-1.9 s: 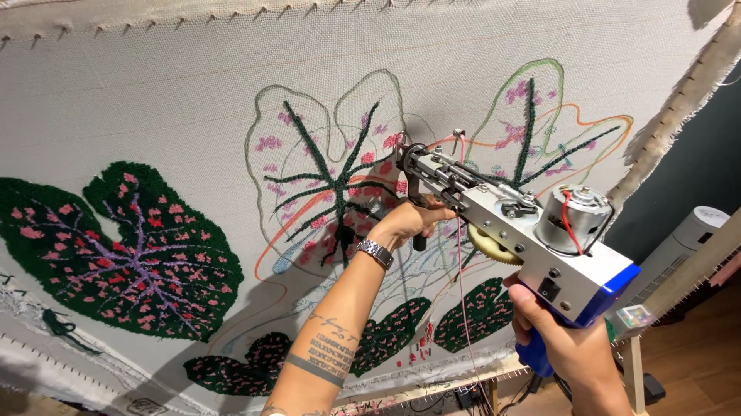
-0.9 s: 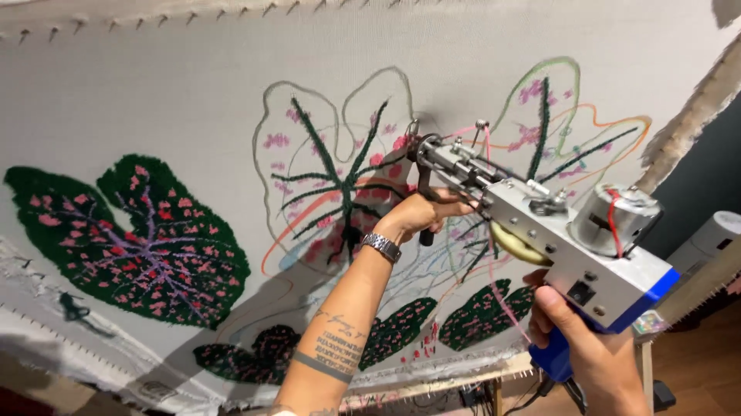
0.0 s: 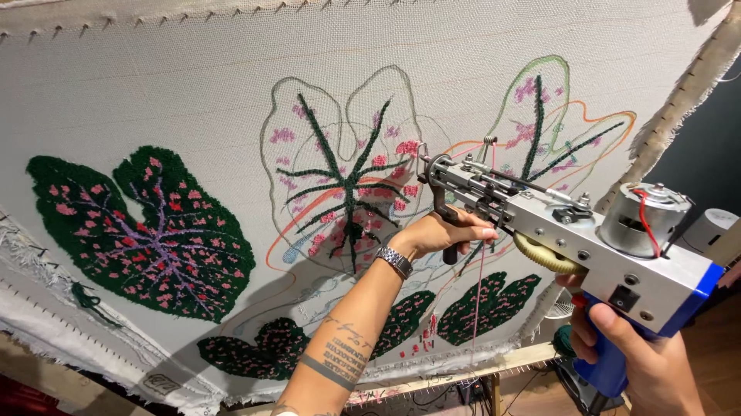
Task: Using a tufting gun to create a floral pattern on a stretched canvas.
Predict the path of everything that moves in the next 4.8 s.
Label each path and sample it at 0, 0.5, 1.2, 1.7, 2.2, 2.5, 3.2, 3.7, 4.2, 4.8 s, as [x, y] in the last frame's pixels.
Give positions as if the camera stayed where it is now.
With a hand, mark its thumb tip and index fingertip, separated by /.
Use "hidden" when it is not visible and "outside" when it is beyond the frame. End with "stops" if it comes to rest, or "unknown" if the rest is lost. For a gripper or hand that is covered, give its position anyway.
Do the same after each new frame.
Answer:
silver and blue tufting gun: [579, 245] [567, 230] [539, 212] [558, 220] [621, 239] [578, 233] [358, 294] [361, 318] [366, 322] [366, 324]
pink yarn strand: [480, 272] [472, 267] [464, 245] [472, 245] [502, 261] [470, 299] [256, 287] [258, 302] [267, 302] [270, 304]
left hand: [491, 233]/[497, 236] [486, 222]/[492, 225] [473, 191]/[476, 192] [485, 201]/[473, 207] [514, 212]/[516, 223] [461, 231]/[472, 237] [299, 323]/[309, 313] [297, 339]/[309, 337] [304, 341]/[312, 338] [304, 342]/[311, 335]
right hand: [599, 306]/[586, 280] [582, 291]/[560, 272] [540, 259]/[535, 257] [566, 268]/[560, 254] [663, 310]/[625, 288] [651, 302]/[602, 273] [421, 161]/[421, 151] [417, 159]/[422, 153] [416, 164]/[419, 159] [412, 166]/[423, 166]

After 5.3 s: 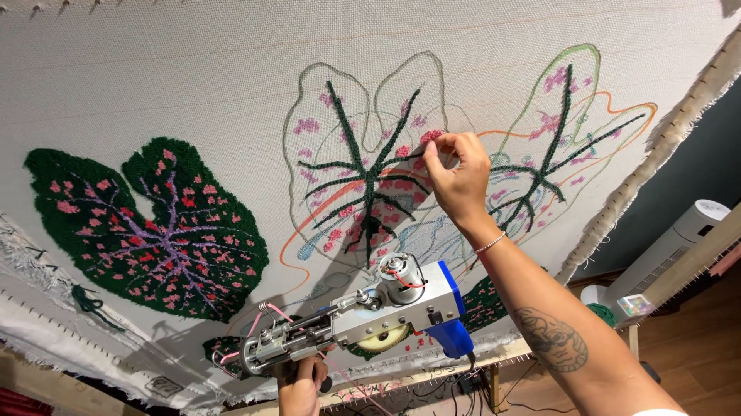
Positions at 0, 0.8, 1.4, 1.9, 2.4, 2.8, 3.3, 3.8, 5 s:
silver and blue tufting gun: [374, 322] [369, 325] [373, 335] [380, 342] [377, 347] [374, 341] [370, 345] [366, 349] [474, 290]
pink yarn strand: [271, 307] [269, 312] [271, 319] [281, 324] [278, 332] [277, 332] [273, 337] [264, 347] [422, 335]
left hand: [308, 345]/[315, 338] [307, 346]/[318, 344] [311, 354]/[328, 358] [317, 360]/[330, 359] [314, 367]/[323, 363] [314, 369]/[326, 358] [310, 373]/[325, 364] [305, 381]/[316, 368] [411, 305]/[411, 302]
right hand: [428, 146]/[438, 146] [459, 153]/[457, 149] [449, 185]/[453, 164] [433, 212]/[438, 203] [427, 202]/[435, 202] [415, 199]/[422, 190] [409, 228]/[414, 225] [394, 228]/[398, 225] [546, 339]/[519, 328]

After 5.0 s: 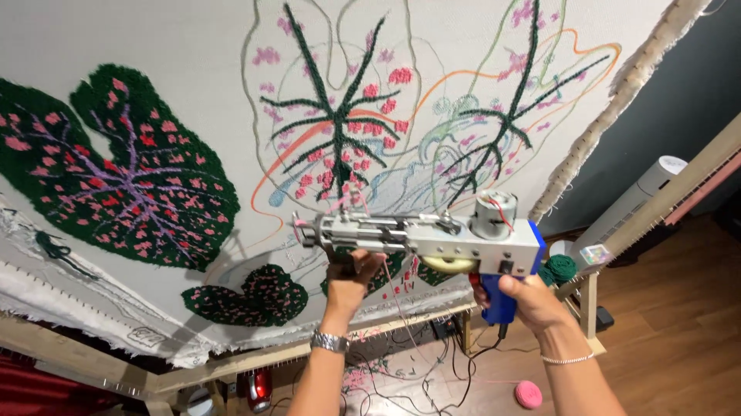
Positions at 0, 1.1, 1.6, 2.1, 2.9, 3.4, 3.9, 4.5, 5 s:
silver and blue tufting gun: [440, 243] [296, 193] [329, 212] [322, 227] [378, 213] [442, 219] [500, 222] [527, 199] [548, 152]
pink yarn strand: [391, 289] [464, 320] [481, 280] [515, 194] [328, 296] [363, 307] [403, 298] [411, 273] [417, 220]
left hand: [381, 261]/[381, 259] [266, 218]/[272, 226] [295, 231]/[305, 239] [290, 243]/[293, 254] [321, 243]/[332, 237] [362, 245]/[372, 248] [412, 250]/[418, 249] [420, 214]/[422, 213] [408, 161]/[413, 151]
right hand: [503, 282]/[481, 276] [623, 391]/[640, 412] unknown

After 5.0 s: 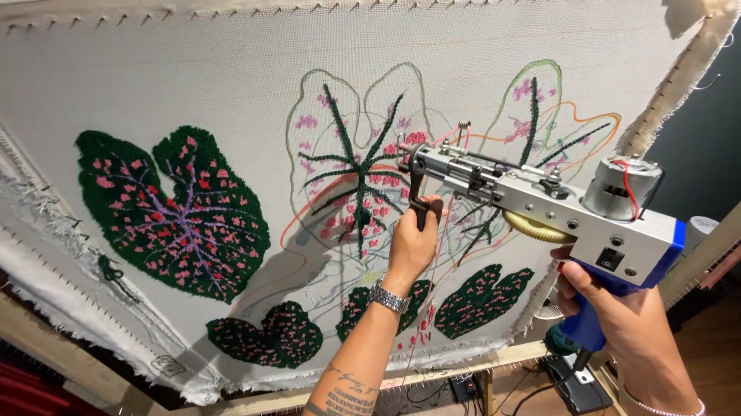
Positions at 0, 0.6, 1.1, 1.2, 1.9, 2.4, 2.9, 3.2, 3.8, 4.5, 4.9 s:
silver and blue tufting gun: [550, 208] [534, 186] [531, 186] [533, 187] [487, 195] [498, 184] [503, 179] [507, 176] [552, 191] [535, 187] [506, 181]
pink yarn strand: [438, 260] [439, 236] [437, 237] [437, 237] [419, 229] [426, 226] [430, 218] [439, 215] [449, 236] [438, 244] [430, 236]
left hand: [432, 209]/[436, 201] [432, 184]/[435, 183] [433, 183]/[438, 184] [433, 182]/[439, 182] [415, 170]/[427, 171] [414, 171]/[423, 174] [415, 167]/[424, 161] [417, 164]/[425, 159] [451, 194]/[456, 196] [451, 208]/[448, 210] [442, 185]/[438, 187]
right hand: [565, 265]/[562, 256] [548, 240]/[545, 232] [542, 241]/[539, 231] [543, 242]/[540, 232] [485, 245]/[495, 229] [497, 229]/[497, 229] [503, 224]/[504, 222] [507, 221]/[505, 219] [560, 246]/[547, 234] [548, 238]/[534, 229] [511, 224]/[511, 213]

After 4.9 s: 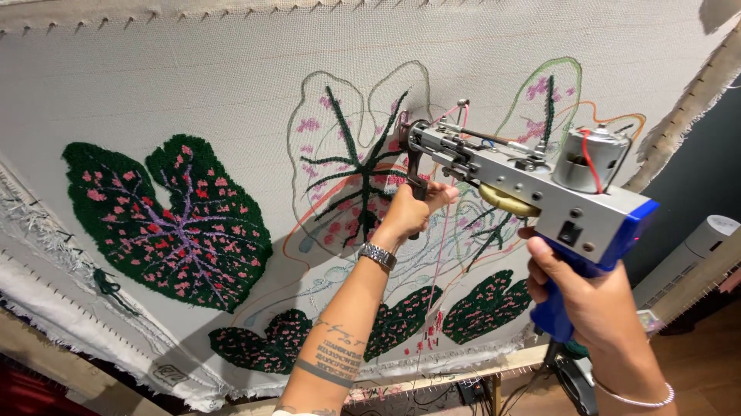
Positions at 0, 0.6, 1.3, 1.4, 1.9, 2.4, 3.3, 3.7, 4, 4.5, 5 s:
silver and blue tufting gun: [527, 192] [521, 186] [540, 188] [550, 193] [573, 202] [553, 194] [530, 190] [537, 195] [551, 199] [574, 215] [560, 209]
pink yarn strand: [441, 248] [434, 238] [447, 236] [463, 238] [454, 257] [447, 255] [448, 237] [444, 239] [449, 247] [458, 259] [452, 257]
left hand: [454, 194]/[449, 195] [450, 184]/[445, 176] [442, 196]/[453, 180] [442, 197]/[458, 180] [469, 209]/[473, 210] [462, 207]/[463, 209] [459, 183]/[459, 178] [459, 186]/[459, 177] [459, 194]/[466, 185] [471, 210]/[477, 212] [467, 213]/[471, 212]
right hand: [537, 245]/[535, 230] [525, 240]/[531, 234] [545, 246]/[538, 234] [556, 250]/[546, 235] [592, 264]/[577, 245] [570, 251]/[558, 238] [532, 242]/[539, 237] [543, 248]/[549, 236] [559, 254]/[550, 238] [589, 275]/[576, 253] [576, 266]/[562, 249]

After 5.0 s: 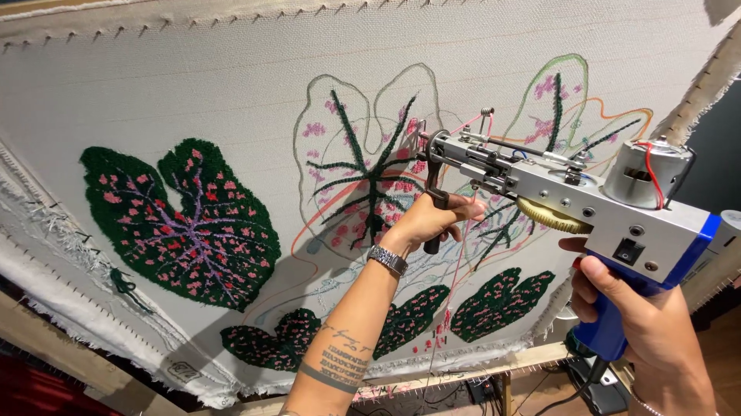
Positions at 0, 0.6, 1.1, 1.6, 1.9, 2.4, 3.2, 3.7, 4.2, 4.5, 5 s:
silver and blue tufting gun: [570, 205] [528, 196] [530, 191] [545, 197] [577, 209] [579, 214] [534, 193] [535, 188] [552, 186] [576, 198] [595, 206]
pink yarn strand: [461, 254] [447, 243] [446, 237] [458, 239] [450, 253] [458, 257] [448, 243] [451, 230] [472, 228] [476, 237] [480, 247]
left hand: [476, 210]/[480, 209] [462, 184]/[463, 187] [461, 179]/[459, 181] [467, 182]/[466, 182] [476, 197]/[481, 191] [484, 214]/[480, 218] [467, 186]/[468, 186] [466, 175]/[463, 176] [473, 177]/[474, 172] [473, 193]/[484, 183] [471, 198]/[475, 196]
right hand: [587, 261]/[572, 244] [533, 247]/[533, 233] [534, 240]/[539, 235] [549, 246]/[549, 233] [584, 265]/[573, 249] [597, 272]/[584, 253] [544, 245]/[543, 233] [538, 238]/[542, 233] [559, 238]/[559, 225] [582, 254]/[577, 234] [616, 271]/[603, 245]

